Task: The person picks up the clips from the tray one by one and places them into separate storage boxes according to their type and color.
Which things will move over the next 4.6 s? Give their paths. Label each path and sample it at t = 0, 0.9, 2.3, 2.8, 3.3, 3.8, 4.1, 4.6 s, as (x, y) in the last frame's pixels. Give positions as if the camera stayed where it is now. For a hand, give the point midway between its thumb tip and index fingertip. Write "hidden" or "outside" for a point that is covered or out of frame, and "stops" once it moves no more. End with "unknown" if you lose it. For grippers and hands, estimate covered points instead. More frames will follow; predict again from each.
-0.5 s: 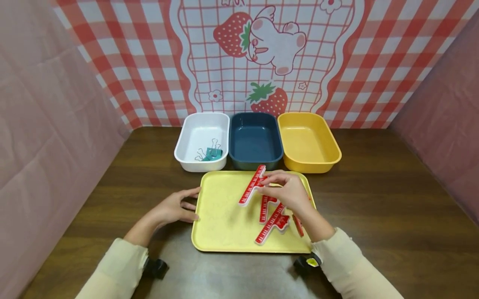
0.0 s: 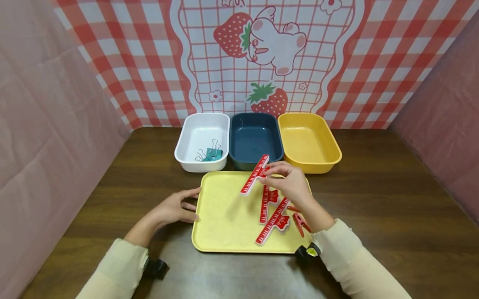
red and white piano-key clip: (256, 175) (255, 156) (250, 137) (258, 148) stops
right hand: (266, 176) (264, 159) (259, 138) (260, 134) (267, 131) (266, 135) (268, 139) (272, 153)

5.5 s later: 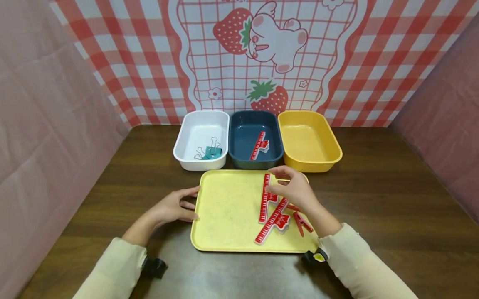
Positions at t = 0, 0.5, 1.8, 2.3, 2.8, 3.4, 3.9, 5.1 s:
red and white piano-key clip: (265, 198) (266, 197) (261, 183) (259, 166) (259, 154) (258, 144) (258, 138) (243, 142)
right hand: (272, 179) (272, 195) (270, 184) (268, 167) (268, 155) (264, 146) (264, 137) (272, 127)

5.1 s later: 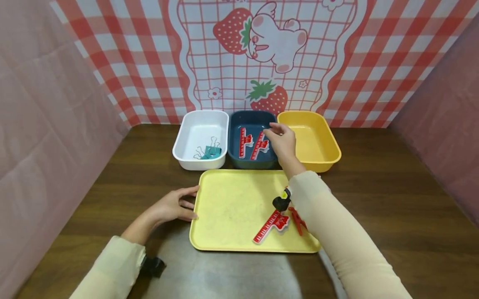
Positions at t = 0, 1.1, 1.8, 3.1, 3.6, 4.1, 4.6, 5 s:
red and white piano-key clip: (272, 221) (272, 221) (272, 221) (272, 221) (272, 220) (272, 215) (270, 204) (268, 188)
right hand: (271, 127) (277, 141) (280, 158) (277, 205) (281, 224) (280, 218) (280, 208) (278, 193)

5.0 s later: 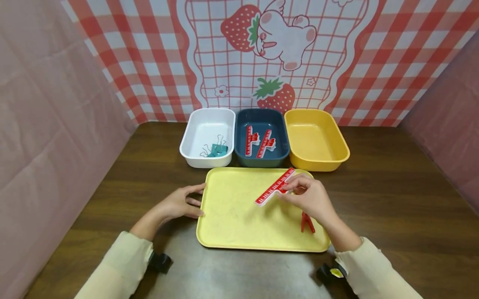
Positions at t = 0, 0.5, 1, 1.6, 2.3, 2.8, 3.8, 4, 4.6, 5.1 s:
red and white piano-key clip: (275, 187) (273, 170) (268, 159) (266, 147) (260, 138) (254, 135) (258, 144) stops
right hand: (286, 192) (281, 176) (275, 164) (271, 151) (266, 140) (263, 135) (277, 125) (281, 126) (289, 132) (294, 140)

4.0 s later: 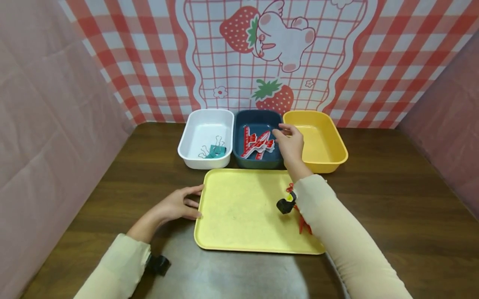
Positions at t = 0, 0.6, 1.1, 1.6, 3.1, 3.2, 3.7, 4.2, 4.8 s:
red clothespin: hidden (294, 188) (294, 188) (294, 188) (294, 188) (294, 188) (296, 184) (303, 182) (310, 162)
right hand: (280, 127) (287, 133) (293, 142) (299, 154) (294, 186) (294, 187) (300, 181) (307, 175) (314, 156)

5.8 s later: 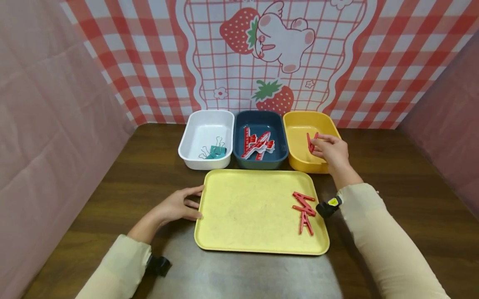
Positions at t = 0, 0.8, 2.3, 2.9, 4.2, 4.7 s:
red clothespin: (311, 143) (314, 137) (300, 147) stops
right hand: (317, 137) (318, 132) (323, 129) (323, 136) (313, 169) (306, 189)

